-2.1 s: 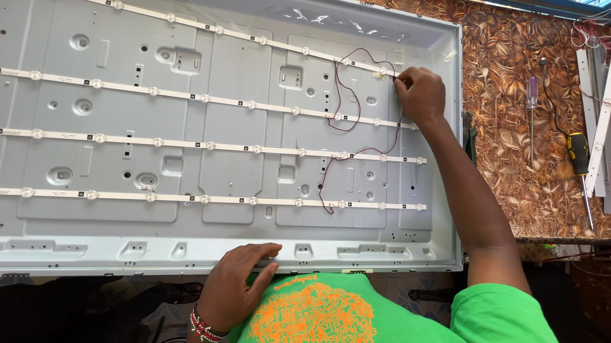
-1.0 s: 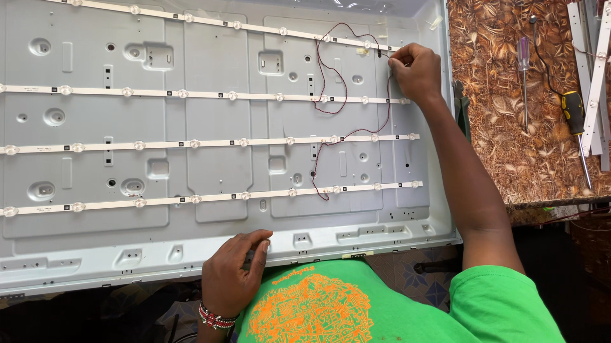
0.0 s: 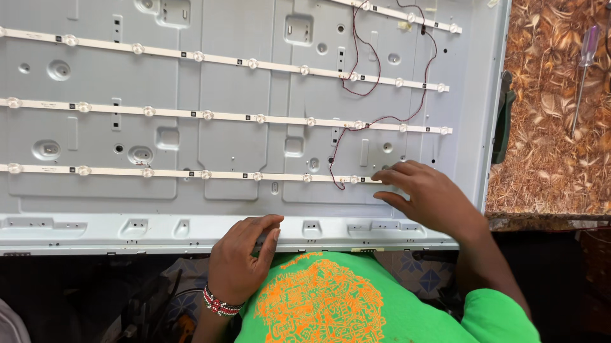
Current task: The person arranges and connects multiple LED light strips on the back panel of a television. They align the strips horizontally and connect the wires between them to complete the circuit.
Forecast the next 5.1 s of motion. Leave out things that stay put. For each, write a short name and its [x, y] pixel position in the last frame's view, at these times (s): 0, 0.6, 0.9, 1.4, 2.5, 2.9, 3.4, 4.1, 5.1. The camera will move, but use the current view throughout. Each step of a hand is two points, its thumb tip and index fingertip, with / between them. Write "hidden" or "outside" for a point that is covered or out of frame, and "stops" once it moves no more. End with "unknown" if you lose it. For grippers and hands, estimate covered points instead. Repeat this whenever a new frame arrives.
left hand: [276, 231]/[280, 219] [267, 210]/[249, 175] [268, 211]/[250, 174] [268, 210]/[250, 174] [268, 210]/[253, 173] [268, 210]/[252, 174] [268, 210]/[252, 174] [267, 209]/[252, 174] [215, 190]/[199, 158]
right hand: [377, 194]/[374, 176] [346, 189]/[347, 179] [342, 190]/[347, 186] [343, 190]/[348, 190] [345, 190]/[352, 194] [345, 190]/[352, 194] [345, 191]/[353, 194] [345, 190]/[353, 194] [362, 184]/[358, 176]

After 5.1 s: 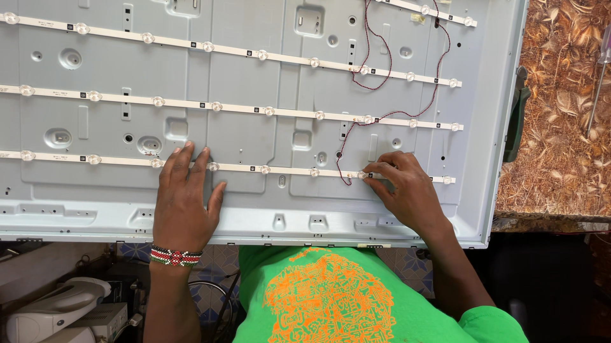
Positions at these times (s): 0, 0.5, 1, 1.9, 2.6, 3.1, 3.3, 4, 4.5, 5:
white LED strip: [213, 167] [212, 167] [204, 170] [224, 178] stops
thin red and black wire: [428, 108] [428, 108] [428, 108] [428, 108] [428, 108] [428, 108] [424, 112] [426, 117] [434, 118] [450, 123]
left hand: [222, 183]/[206, 150] [228, 187]/[205, 148] [233, 192]/[205, 146] [235, 193]/[210, 151] [234, 191]/[212, 149] [234, 190]/[212, 149] [235, 190]/[213, 150] [242, 186]/[221, 144] [277, 116]/[288, 106] [272, 113]/[280, 107]
right hand: [369, 179]/[365, 171] [367, 181]/[367, 176] [366, 183]/[368, 179] [433, 17]/[436, 10] [460, 5]/[462, 4] [414, 80]/[410, 76] [395, 115]/[393, 113] [400, 120]/[401, 119] [413, 124]/[414, 120] [440, 122]/[437, 117]

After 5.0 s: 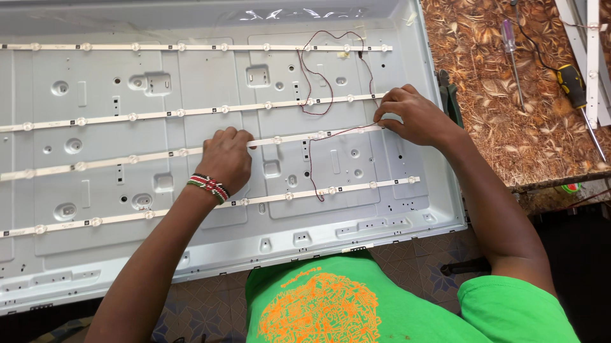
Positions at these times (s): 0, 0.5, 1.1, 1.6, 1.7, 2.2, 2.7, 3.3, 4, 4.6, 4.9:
white LED strip: [193, 151] [219, 148] [201, 165] [197, 173] [197, 173] [207, 166] [185, 151] [192, 154] stops
thin red and black wire: [376, 121] [372, 112] [359, 111] [354, 112] [361, 109] [360, 119] [360, 119] [366, 125] [355, 118] [353, 117] [357, 122]
left hand: [243, 152]/[250, 147] [244, 144]/[238, 145] [234, 161]/[222, 160] [232, 161]/[223, 162] [233, 163]/[223, 164] [234, 160]/[227, 164] [253, 148]/[251, 145] [238, 152]/[245, 144] stops
right hand: [380, 126]/[378, 122] [381, 116]/[379, 112] [366, 111]/[369, 105] [369, 117]/[366, 110] [371, 118]/[367, 109] [380, 120]/[385, 99] [378, 130]/[376, 123] [374, 122]/[371, 116] [336, 128]/[336, 123] [338, 131]/[338, 127] [340, 131]/[336, 132]

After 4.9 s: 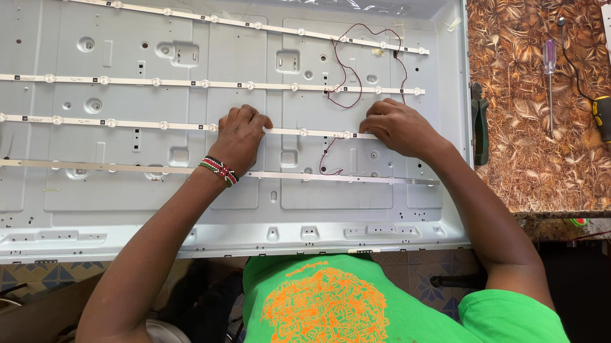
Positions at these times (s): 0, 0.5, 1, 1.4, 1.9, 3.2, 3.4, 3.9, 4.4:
white LED strip: [213, 128] [213, 126] [213, 125] [212, 126] [213, 124] [223, 127] [217, 126] [194, 136] [246, 125]
thin red and black wire: [390, 124] [390, 125] [394, 128] [398, 126] [398, 133] stops
left hand: [258, 134]/[266, 128] [256, 133]/[264, 127] [255, 132]/[264, 126] [254, 133]/[263, 126] [255, 132]/[264, 127] [260, 134]/[263, 124] [243, 141]/[226, 112] [197, 133]/[140, 117] [151, 151]/[93, 136]
right hand: [367, 130]/[363, 130] [364, 136]/[359, 130] [371, 144]/[369, 133] [348, 145]/[344, 140] [350, 150]/[342, 140] [403, 140]/[404, 129] [410, 135]/[409, 122] [416, 138]/[412, 126] [403, 177]/[400, 161]

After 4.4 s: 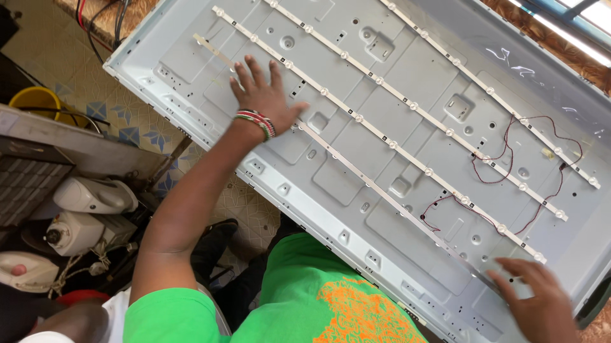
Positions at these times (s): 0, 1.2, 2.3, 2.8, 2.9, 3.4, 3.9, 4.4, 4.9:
white LED strip: [334, 153] [325, 154] [350, 185] [352, 182] [321, 153] stops
white LED strip: [379, 81] [379, 81] [379, 81] [379, 81] [379, 81] [382, 84] [383, 86] [363, 77] [368, 78]
left hand: [304, 102]/[273, 63] [267, 105]/[222, 70] [252, 95]/[201, 51] unknown
right hand: [493, 276]/[500, 260] [464, 266]/[466, 256] [484, 288]/[491, 278] [498, 290]/[501, 285] [516, 290]/[515, 281] [565, 214]/[566, 210] [560, 223]/[561, 219] [560, 188]/[561, 197] [565, 184]/[567, 192]

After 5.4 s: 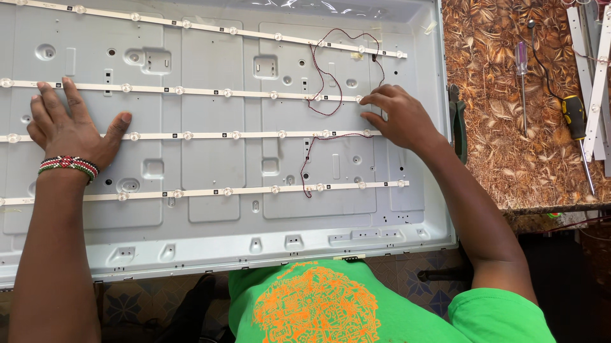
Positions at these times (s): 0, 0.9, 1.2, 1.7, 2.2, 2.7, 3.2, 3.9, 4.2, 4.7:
thin red and black wire: [334, 78] [334, 78] [334, 78] [336, 74] [345, 78] [354, 84] [365, 99] [371, 93] [383, 112] [394, 105]
left hand: [127, 113]/[63, 81] [153, 117]/[116, 82] [153, 116]/[116, 83] [254, 105]/[253, 76] [275, 96]/[278, 87] [273, 94]/[273, 90] stops
right hand: [364, 115]/[362, 104] [321, 112]/[320, 93] [353, 90]/[351, 80] [362, 41]/[371, 29] [395, 58]/[389, 60] [383, 116]/[387, 104] [400, 117]/[403, 113] [382, 105]/[379, 91] [401, 115]/[395, 110] [410, 106]/[410, 101]

